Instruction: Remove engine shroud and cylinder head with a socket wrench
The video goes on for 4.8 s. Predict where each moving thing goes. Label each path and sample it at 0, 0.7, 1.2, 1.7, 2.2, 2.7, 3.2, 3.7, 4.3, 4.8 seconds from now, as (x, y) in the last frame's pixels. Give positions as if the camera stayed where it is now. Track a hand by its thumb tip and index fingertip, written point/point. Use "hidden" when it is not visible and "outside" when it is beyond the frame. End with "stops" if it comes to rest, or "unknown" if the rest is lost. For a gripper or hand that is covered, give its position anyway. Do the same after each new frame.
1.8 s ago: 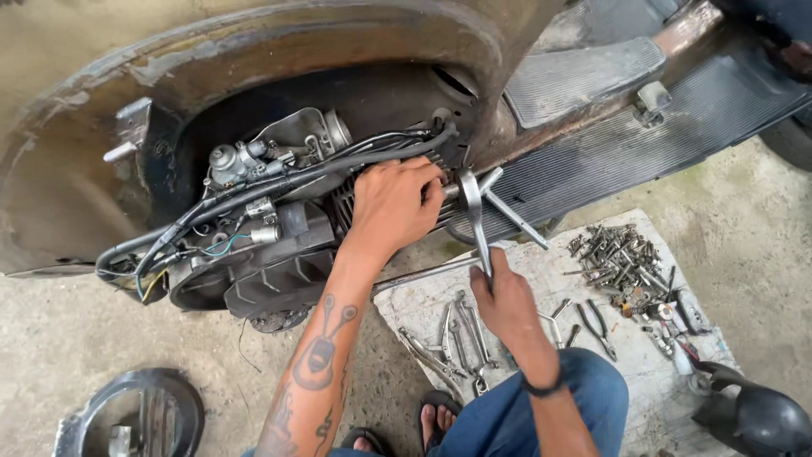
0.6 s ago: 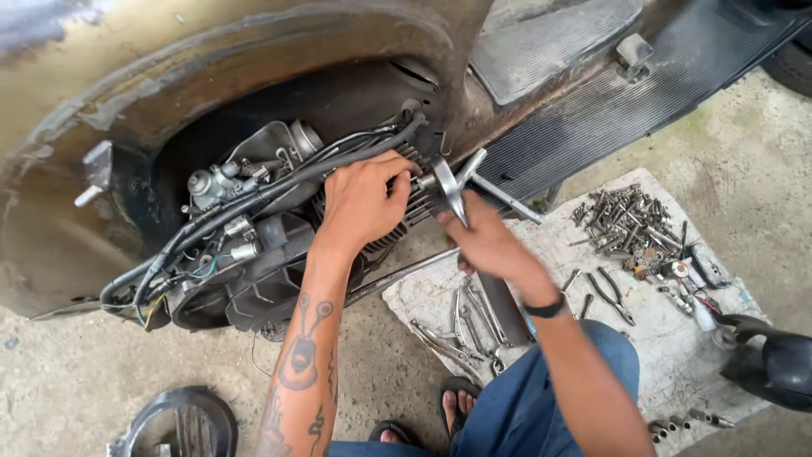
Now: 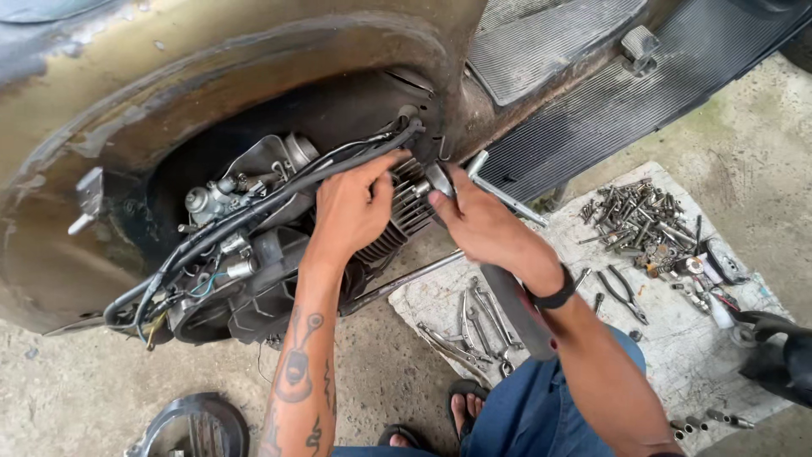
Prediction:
ratchet wrench with black and red grip: (490, 260) (490, 247) (464, 222) (447, 200) (456, 216) (496, 215) (528, 221) (530, 231) (592, 283) (591, 349)
short wide chrome socket: (421, 189) (420, 191) (403, 151) (399, 151) (398, 150) (419, 146) hidden hidden (452, 203) (452, 203)
black spark plug cable: (282, 198) (293, 177) (290, 161) (288, 162) (270, 143) (325, 144) (292, 192) (307, 215) hidden hidden
left hand: (390, 181)/(414, 171) (372, 164)/(405, 127) (376, 160)/(402, 109) (369, 148)/(399, 103) (377, 116)/(382, 109) (428, 164)/(420, 134) (455, 179)/(448, 158) (473, 215)/(465, 195) (593, 300)/(599, 267) (575, 362)/(591, 343)
right hand: (434, 207)/(448, 195) (449, 188)/(444, 153) (427, 156)/(429, 132) (418, 146)/(414, 147) (421, 149)/(419, 130) (467, 166)/(462, 127) (502, 170)/(507, 130) (511, 179)/(515, 166) (668, 320)/(663, 300) (717, 420)/(723, 425)

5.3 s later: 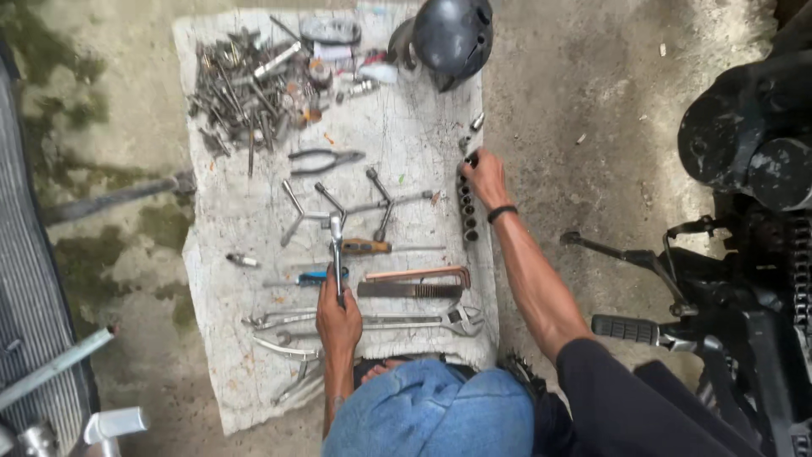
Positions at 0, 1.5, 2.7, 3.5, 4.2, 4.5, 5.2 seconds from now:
ratchet wrench with black and red grip: (337, 264) (324, 268) (317, 272) (317, 269) (310, 264) (298, 270) (289, 297)
narrow chrome socket: hidden (463, 182) (471, 164) (459, 175) (460, 157) (452, 162) (418, 178)
left hand: (347, 289)/(334, 260) (336, 294)/(322, 264) (328, 298)/(313, 270) (330, 296)/(314, 267) (320, 291)/(304, 263) (311, 294)/(293, 266) (291, 320)/(280, 289)
right hand: (464, 162)/(470, 156) (470, 186)/(467, 168) (461, 166)/(472, 169) (466, 162)/(470, 174) (449, 160)/(459, 159) (445, 168)/(455, 166) (407, 165)/(404, 169)

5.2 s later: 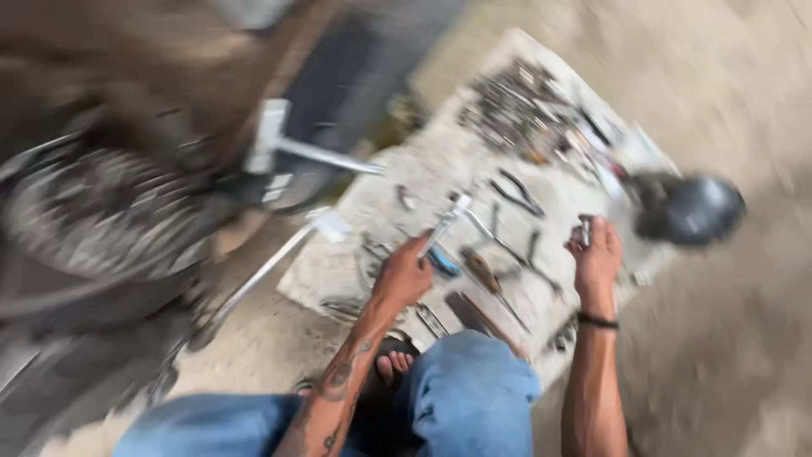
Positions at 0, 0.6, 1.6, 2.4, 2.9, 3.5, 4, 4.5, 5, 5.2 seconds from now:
ratchet wrench with black and red grip: (431, 241) (254, 308) (225, 304) (237, 295) (243, 315) (249, 341) (231, 347) (210, 360) (212, 367) (215, 358)
narrow chrome socket: (585, 231) (102, 221) (35, 221) (127, 140) (291, 205) (214, 258) (202, 264) (198, 257) (181, 272) (183, 278)
left hand: (422, 258)/(428, 231) (260, 333)/(263, 306) (227, 318)/(235, 287) (249, 295)/(259, 302) (244, 282)/(241, 262) (183, 289)/(241, 301) (151, 305)/(212, 312) (130, 318)/(188, 325) (127, 312)/(182, 324) (134, 299)/(188, 318)
right hand: (587, 216)/(577, 217) (104, 204)/(107, 190) (32, 218)/(45, 209) (107, 120)/(129, 134) (265, 196)/(262, 195) (199, 229)/(206, 222) (194, 260)/(195, 240) (192, 264)/(181, 246) (178, 277)/(175, 252) (179, 279)/(179, 260)

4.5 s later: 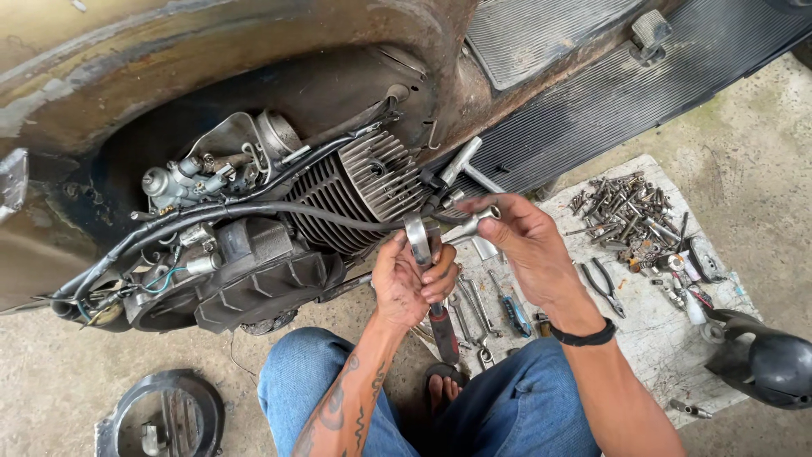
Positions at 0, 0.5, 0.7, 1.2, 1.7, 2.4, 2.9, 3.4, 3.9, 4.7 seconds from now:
ratchet wrench with black and red grip: (431, 292) (432, 298) (429, 293) (432, 303) (427, 305) (438, 312) (445, 294) (472, 220) (449, 207) (443, 224)
narrow chrome socket: (480, 221) (455, 223) (449, 227) (453, 231) (441, 233) (452, 238) (418, 220) (415, 144) (400, 133) (383, 138)
silver T-shaped spark plug wrench: (485, 182) (485, 182) (485, 182) (485, 182) (487, 185) (601, 130) (578, 118) stops
left hand: (399, 230)/(434, 259) (402, 226)/(435, 257) (403, 220)/(432, 255) (409, 229)/(442, 256) (392, 228)/(430, 266) (393, 234)/(435, 271) (427, 249)/(463, 247) (382, 164)/(394, 164) (356, 142)/(377, 132) (350, 132)/(405, 118)
right hand: (477, 223)/(469, 207) (455, 225)/(458, 208) (452, 227)/(452, 214) (447, 229)/(445, 218) (497, 212)/(525, 195) (604, 151)/(609, 145) (522, 174)/(550, 135) (453, 206)/(457, 165) (436, 198)/(432, 153) (423, 204)/(421, 160)

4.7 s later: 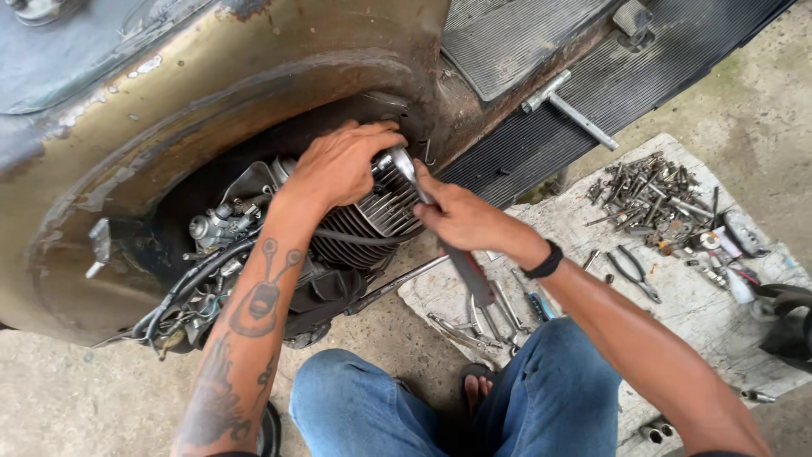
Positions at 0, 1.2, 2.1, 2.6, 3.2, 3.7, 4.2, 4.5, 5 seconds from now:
ratchet wrench with black and red grip: (444, 231) (399, 202) (422, 201) (389, 188) (427, 221) (422, 215) (407, 179) (448, 214) (445, 211)
left hand: (355, 162)/(402, 142) (373, 157)/(409, 148) (367, 152)/(404, 140) (363, 155)/(397, 145) (363, 153)/(401, 143) (357, 155)/(402, 146) (372, 156)/(400, 135) stops
right hand: (422, 216)/(419, 176) (380, 288)/(421, 295) (422, 250)/(446, 224) (377, 192)/(387, 199) (438, 267)/(443, 251) (445, 269)/(436, 268) (421, 187)/(408, 193) (474, 275)/(464, 270) (454, 241)/(450, 222)

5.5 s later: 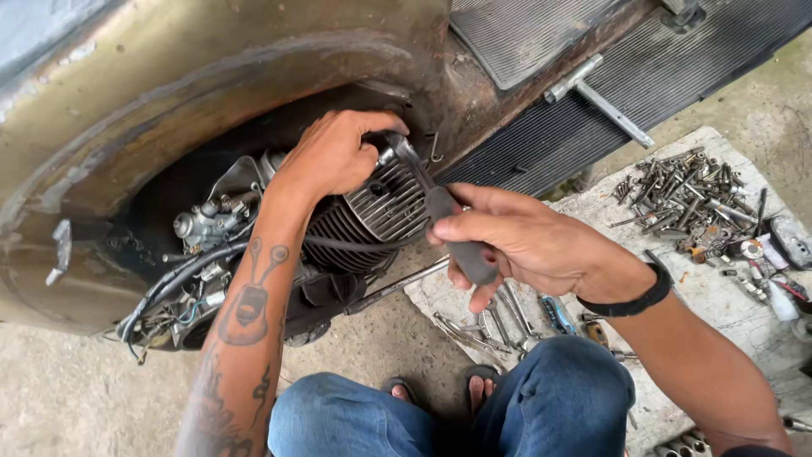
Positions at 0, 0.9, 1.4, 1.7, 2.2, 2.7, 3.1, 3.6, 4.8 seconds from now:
ratchet wrench with black and red grip: (438, 203) (464, 214) (494, 245) (501, 234) (582, 208) (563, 204) (559, 209) (531, 241) (505, 242)
narrow chrome socket: (384, 155) (385, 153) (436, 187) (454, 192) (572, 139) (534, 152) (518, 169) (492, 182) (454, 198)
black spark plug cable: (237, 248) (237, 248) (237, 248) (237, 248) (237, 248) (258, 221) (209, 186) (261, 181) (253, 231)
left hand: (362, 152)/(405, 131) (407, 152)/(416, 114) (444, 188)/(466, 166) (462, 198)/(476, 174) (466, 234)/(487, 208) (412, 134)/(388, 136) (366, 134)/(375, 133) (381, 163)/(400, 143) (358, 202)/(343, 183)
right hand: (432, 228)/(421, 230) (491, 279)/(465, 232) (479, 209)/(461, 197) (506, 175)/(470, 190) (614, 146)/(575, 139) (577, 159)/(558, 159) (560, 181)/(541, 168) (526, 183)/(514, 183) (479, 193)/(474, 200)

